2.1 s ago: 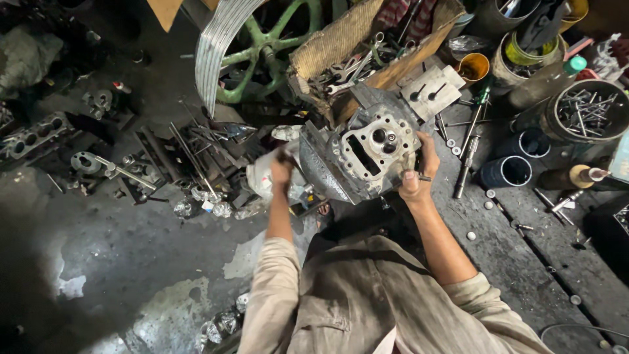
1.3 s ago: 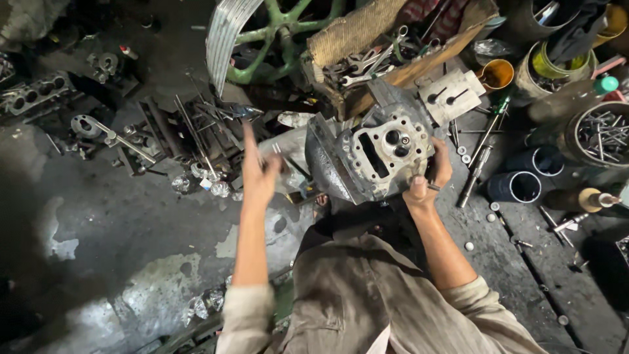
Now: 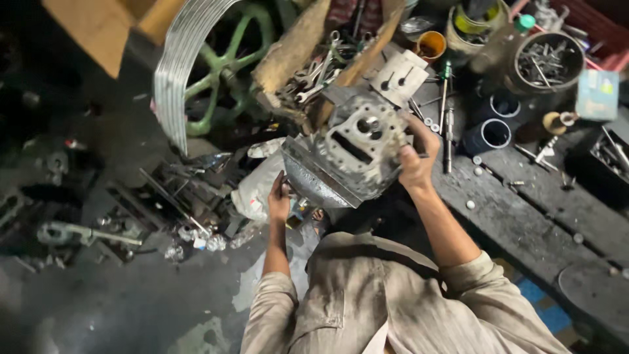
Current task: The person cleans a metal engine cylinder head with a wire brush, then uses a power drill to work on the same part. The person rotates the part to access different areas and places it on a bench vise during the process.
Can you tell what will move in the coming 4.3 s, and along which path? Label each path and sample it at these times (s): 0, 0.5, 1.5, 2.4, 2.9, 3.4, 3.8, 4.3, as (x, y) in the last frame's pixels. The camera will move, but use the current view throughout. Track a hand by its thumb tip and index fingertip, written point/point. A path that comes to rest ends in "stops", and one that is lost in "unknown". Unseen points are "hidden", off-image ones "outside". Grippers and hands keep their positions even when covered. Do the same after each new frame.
metal engine cylinder head: (362, 140) (353, 198) (550, 338) (545, 249) (546, 245) (552, 239) (565, 250) (556, 246)
bench vise handle rod: (288, 185) (321, 252) hidden (337, 227) stops
left hand: (286, 180)/(281, 167) (331, 277)/(341, 265) (424, 292)/(423, 284) (559, 270)/(553, 211) (573, 249)/(544, 193) (570, 247)/(542, 189) (575, 249)/(595, 220) (571, 246)/(581, 227)
right hand: (405, 151)/(402, 120) (397, 220)/(407, 175) outside/(588, 339) outside unknown

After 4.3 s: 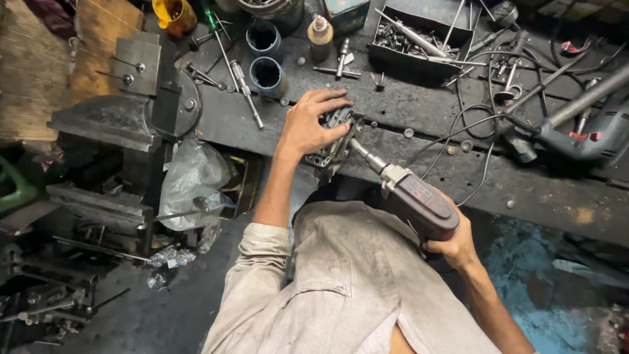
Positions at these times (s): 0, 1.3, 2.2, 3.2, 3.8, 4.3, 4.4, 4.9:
maroon power drill: (415, 200) (408, 203) (397, 209) (398, 194) (399, 207) stops
left hand: (345, 128)/(347, 105) (340, 132)/(345, 106) (337, 131)/(340, 107) (336, 132)/(340, 109) (343, 143)/(360, 125) (346, 145)/(362, 127) stops
right hand: (427, 246)/(429, 191) (411, 243)/(422, 197) (410, 241)/(428, 198) (403, 240)/(433, 200) (420, 256)/(425, 205) (427, 258)/(426, 206) (427, 258)/(424, 207) (429, 261)/(419, 219)

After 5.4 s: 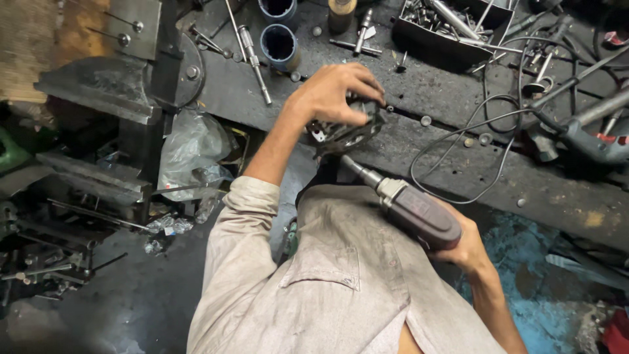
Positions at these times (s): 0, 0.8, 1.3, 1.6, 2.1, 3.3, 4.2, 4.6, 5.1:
metal engine cylinder head: (346, 123) (352, 120) (359, 138) (378, 140) (376, 140) (371, 104) (363, 105) stops
maroon power drill: (417, 211) (479, 202) (471, 198) (469, 201) (470, 202) (422, 217) (448, 211) (415, 200) (412, 201)
left hand: (360, 117)/(377, 99) (323, 128)/(311, 113) (361, 178)/(336, 150) (357, 157)/(348, 148) (352, 117)/(345, 124) (374, 126)/(368, 121) (352, 114)/(342, 109) stops
right hand: (431, 256)/(429, 202) (461, 249)/(466, 217) (457, 245)/(461, 212) (453, 247)/(458, 215) (450, 248)/(462, 215) (405, 255)/(441, 205) (438, 253)/(465, 203) (417, 243)/(429, 189) (412, 240)/(425, 189)

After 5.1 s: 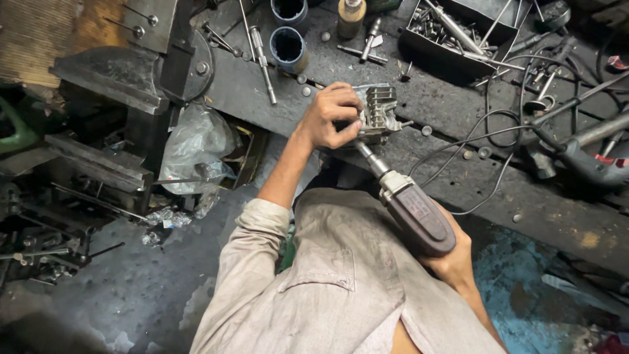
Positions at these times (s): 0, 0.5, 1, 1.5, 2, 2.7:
metal engine cylinder head: (371, 113) (372, 113) (372, 111) (373, 110) (350, 105) (365, 115)
maroon power drill: (415, 210) (418, 212) (414, 211) (407, 219) (547, 230) outside
left hand: (358, 126)/(352, 120) (359, 126)/(352, 121) (359, 123)/(352, 118) (361, 107)/(354, 107) (319, 86)/(320, 87) (333, 107)/(332, 120)
right hand: (413, 249)/(428, 199) (420, 253)/(432, 202) (408, 250)/(423, 198) (419, 266)/(417, 206) (509, 274)/(546, 232) outside

